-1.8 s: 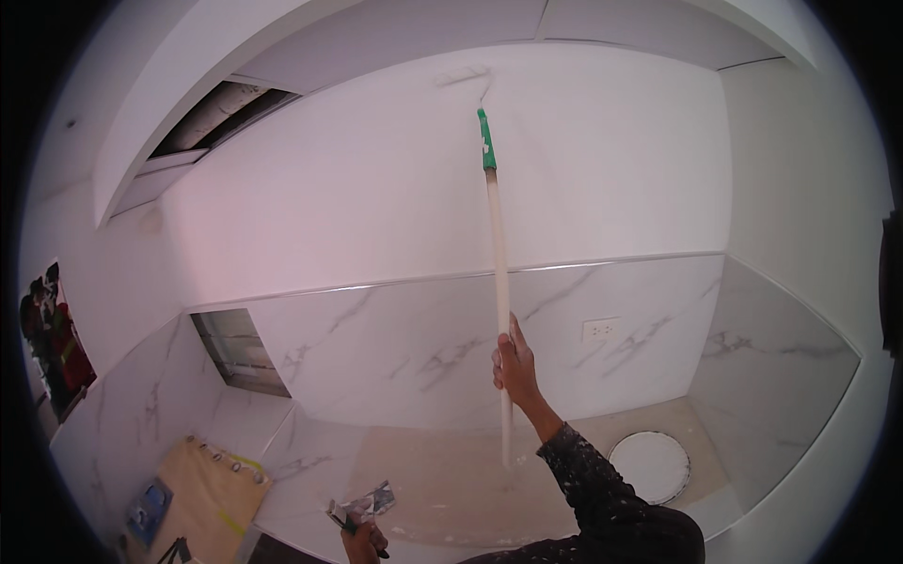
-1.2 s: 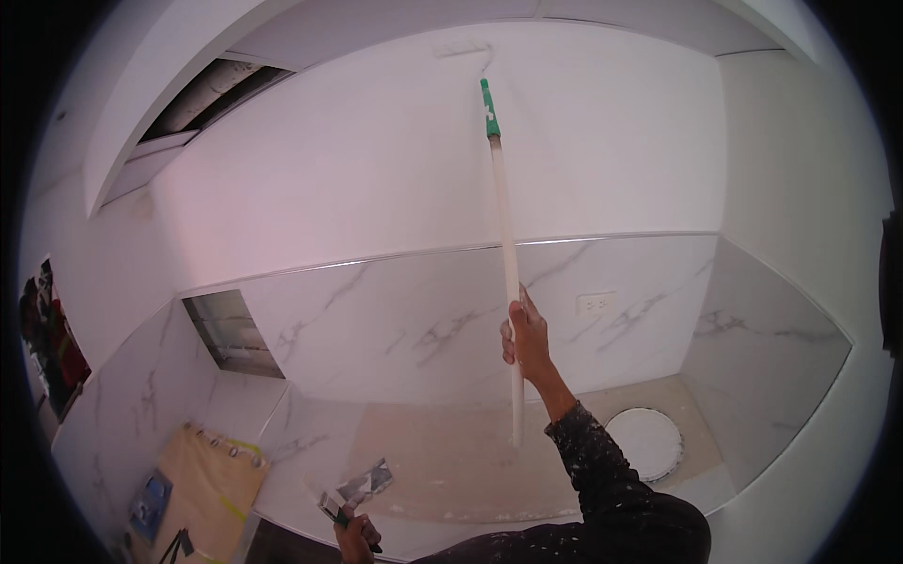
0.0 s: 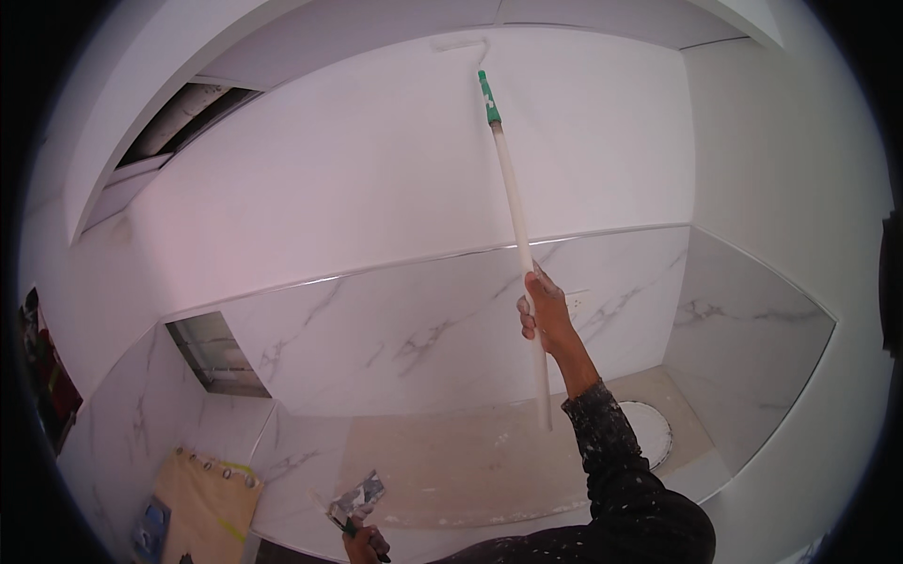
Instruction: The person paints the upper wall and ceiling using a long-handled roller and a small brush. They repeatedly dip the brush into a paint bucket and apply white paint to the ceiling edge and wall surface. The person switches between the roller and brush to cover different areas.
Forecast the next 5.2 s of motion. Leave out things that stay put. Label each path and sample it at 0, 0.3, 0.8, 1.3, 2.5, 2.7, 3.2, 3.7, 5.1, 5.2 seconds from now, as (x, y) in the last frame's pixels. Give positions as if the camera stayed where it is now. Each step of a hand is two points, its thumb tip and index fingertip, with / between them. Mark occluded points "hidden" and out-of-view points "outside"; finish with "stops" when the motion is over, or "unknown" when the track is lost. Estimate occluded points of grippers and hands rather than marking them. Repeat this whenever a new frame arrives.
long-handled paint roller: (516, 211) (519, 210) (533, 205) (516, 229) (292, 444) (269, 455) (270, 476) (366, 508) (486, 481) (485, 481)
green-handled paintbrush: (348, 527) (360, 526) (360, 526) (365, 527) (359, 517) (327, 545) (339, 506) (326, 521) outside outside
left hand: (367, 522)/(365, 541) (378, 522)/(372, 536) (381, 522)/(372, 530) (384, 523)/(387, 528) (383, 502)/(344, 493) (340, 525)/(310, 509) (309, 545)/(288, 517) (339, 543)/(337, 539) (471, 485)/(476, 475) (476, 488)/(483, 477)
right hand: (530, 269)/(522, 260) (532, 266)/(526, 256) (547, 263)/(536, 256) (530, 299)/(526, 289) (413, 542)/(411, 528) (387, 557)/(371, 532) (358, 541)/(356, 527) (348, 554)/(355, 544) outside outside

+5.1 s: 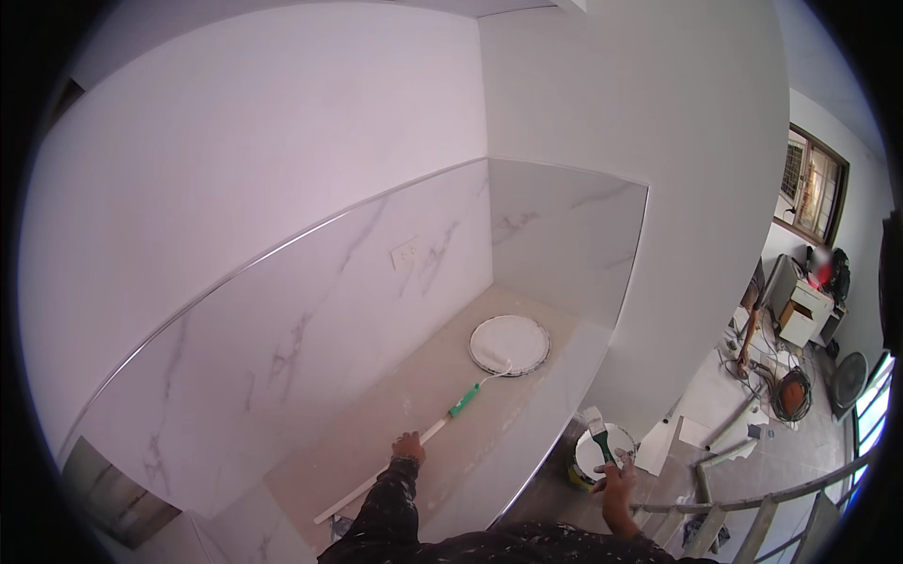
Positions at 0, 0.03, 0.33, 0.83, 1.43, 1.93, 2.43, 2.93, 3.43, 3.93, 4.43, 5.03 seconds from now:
green-handled paintbrush: (601, 439) (602, 439) (617, 443) (635, 432) (640, 455) (638, 458) (635, 461) (631, 483) (626, 447) (601, 452) (598, 455) (594, 451)
left hand: (419, 448)/(414, 438) (426, 446)/(422, 435) (488, 442)/(486, 423) (519, 425)/(518, 404) (530, 441)/(524, 420) (531, 441)/(523, 422) (553, 429)/(547, 414) (538, 431)/(531, 414) (542, 432)/(532, 417) (540, 430)/(526, 420) stops
right hand: (609, 464)/(608, 459) (612, 461)/(610, 457) (612, 443)/(614, 444) (636, 441)/(637, 436) (642, 455)/(640, 460) (617, 467)/(616, 470) (646, 456)/(640, 463) (637, 489)/(633, 490) (630, 449)/(630, 451) (600, 455)/(600, 452) (600, 453)/(600, 456) (607, 452)/(605, 456)

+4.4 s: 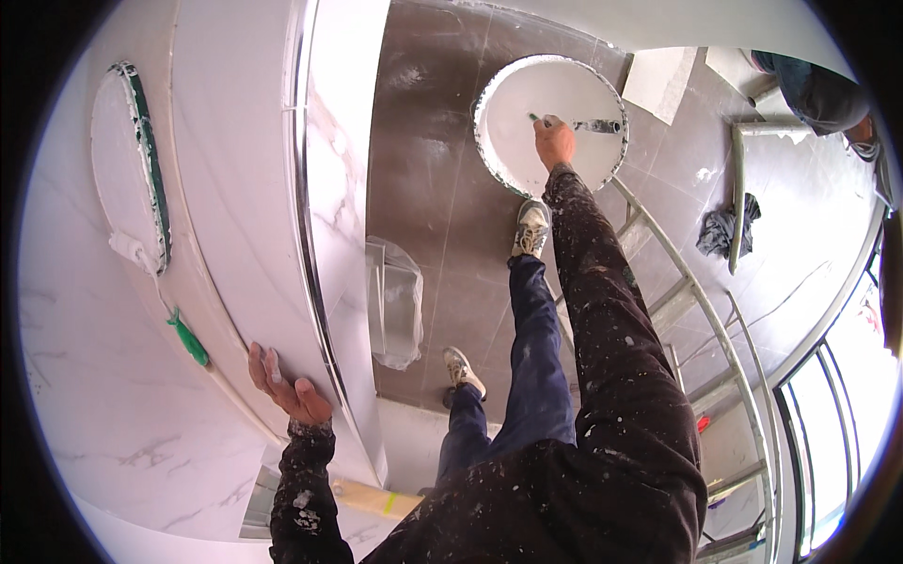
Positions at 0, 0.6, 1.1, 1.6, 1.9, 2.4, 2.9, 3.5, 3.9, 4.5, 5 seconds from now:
green-handled paintbrush: (536, 120) (520, 130) (624, 219) outside outside outside outside hidden hidden outside hidden
left hand: (298, 382)/(270, 349) (300, 382)/(274, 347) (321, 346)/(288, 324) (367, 455)/(370, 441) (354, 481)/(350, 478) (335, 475)/(331, 477) (327, 473)/(325, 475) (320, 476)/(323, 473) stops
right hand: (540, 120)/(543, 118) (550, 130)/(547, 140) (650, 231)/(630, 243) outside outside outside unknown

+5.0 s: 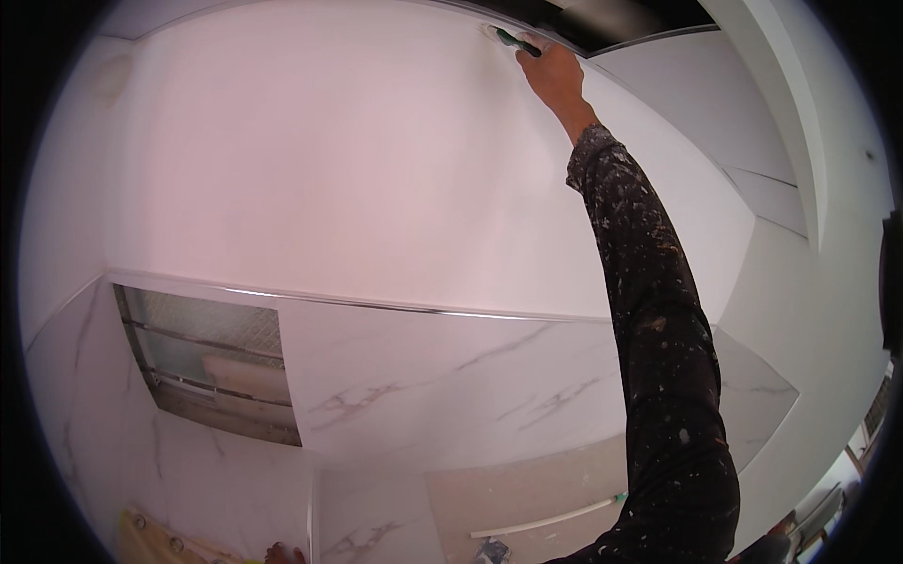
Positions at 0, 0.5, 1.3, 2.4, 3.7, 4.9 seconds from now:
green-handled paintbrush: (509, 39) (538, 56) (482, 42) (507, 46) (456, 36) (522, 45)
left hand: (298, 549)/(285, 550) (290, 549)/(273, 547) (295, 549)/(282, 550) (294, 550)/(281, 548) (278, 534)/(264, 532) (291, 544)/(276, 542)
right hand: (518, 52)/(524, 36) (547, 70)/(551, 55) (509, 43)/(509, 47) (525, 54)/(525, 55) (485, 30)/(486, 33) (535, 41)/(536, 42)

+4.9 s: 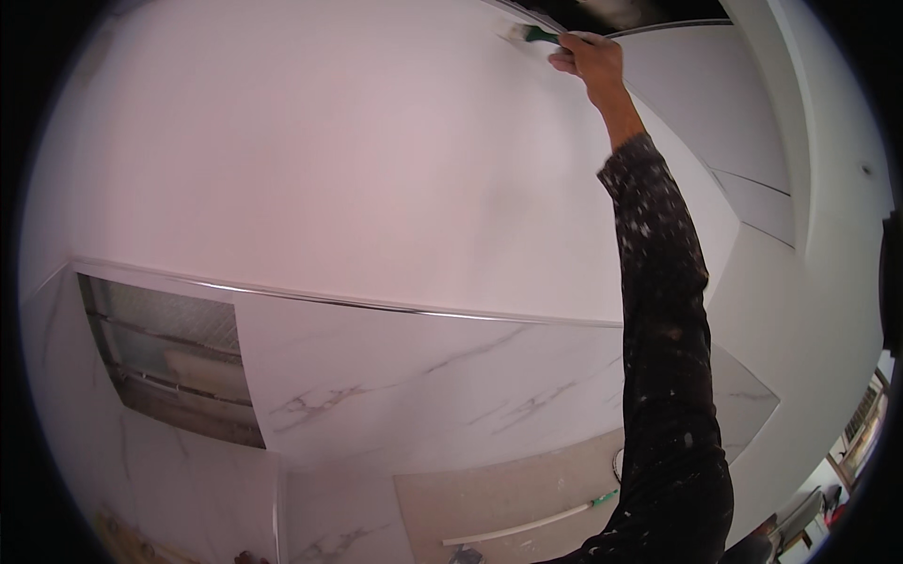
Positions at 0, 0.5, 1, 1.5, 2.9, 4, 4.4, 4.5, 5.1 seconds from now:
green-handled paintbrush: (536, 34) (494, 20) (503, 25) (527, 36) (511, 39) (575, 69) (540, 49) (552, 56) (580, 73)
right hand: (552, 31)/(552, 33) (519, 38)/(517, 35) (529, 37)/(530, 37) (557, 47)/(553, 48) (549, 42)/(544, 46) (607, 80)/(603, 80) (568, 63)/(565, 64) (582, 69)/(578, 70) (607, 84)/(605, 86)

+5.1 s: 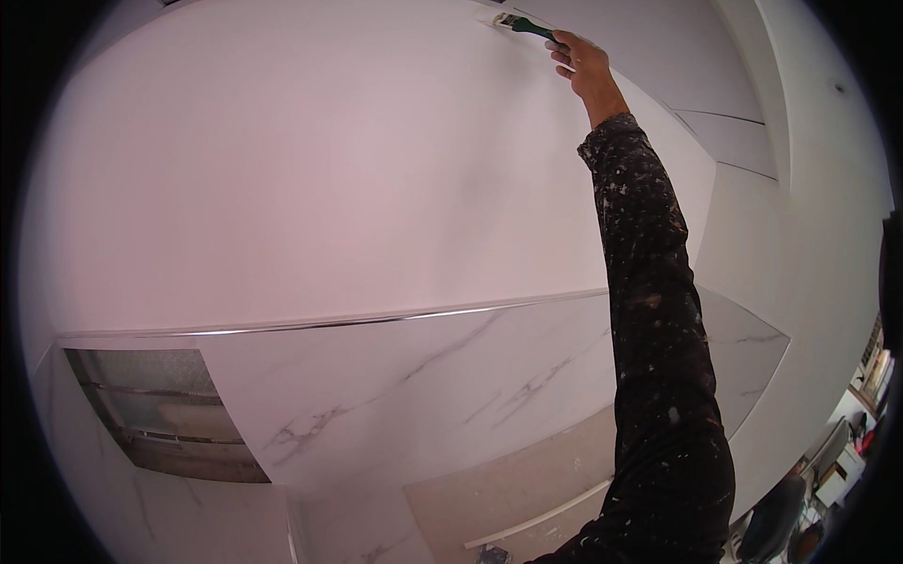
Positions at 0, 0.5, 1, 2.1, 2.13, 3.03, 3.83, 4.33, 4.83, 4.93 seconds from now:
green-handled paintbrush: (523, 25) (554, 46) outside (691, 554) (688, 553) (648, 551) (667, 547) (734, 493) (768, 377) (762, 323)
right hand: (556, 32)/(555, 35) (570, 43)/(570, 45) (425, 4)/(425, 7) (696, 555)/(690, 558) (694, 553)/(688, 556) (651, 550)/(651, 553) (676, 558)/(670, 558) (737, 511)/(732, 515) (794, 414)/(784, 401) (793, 368)/(778, 348)

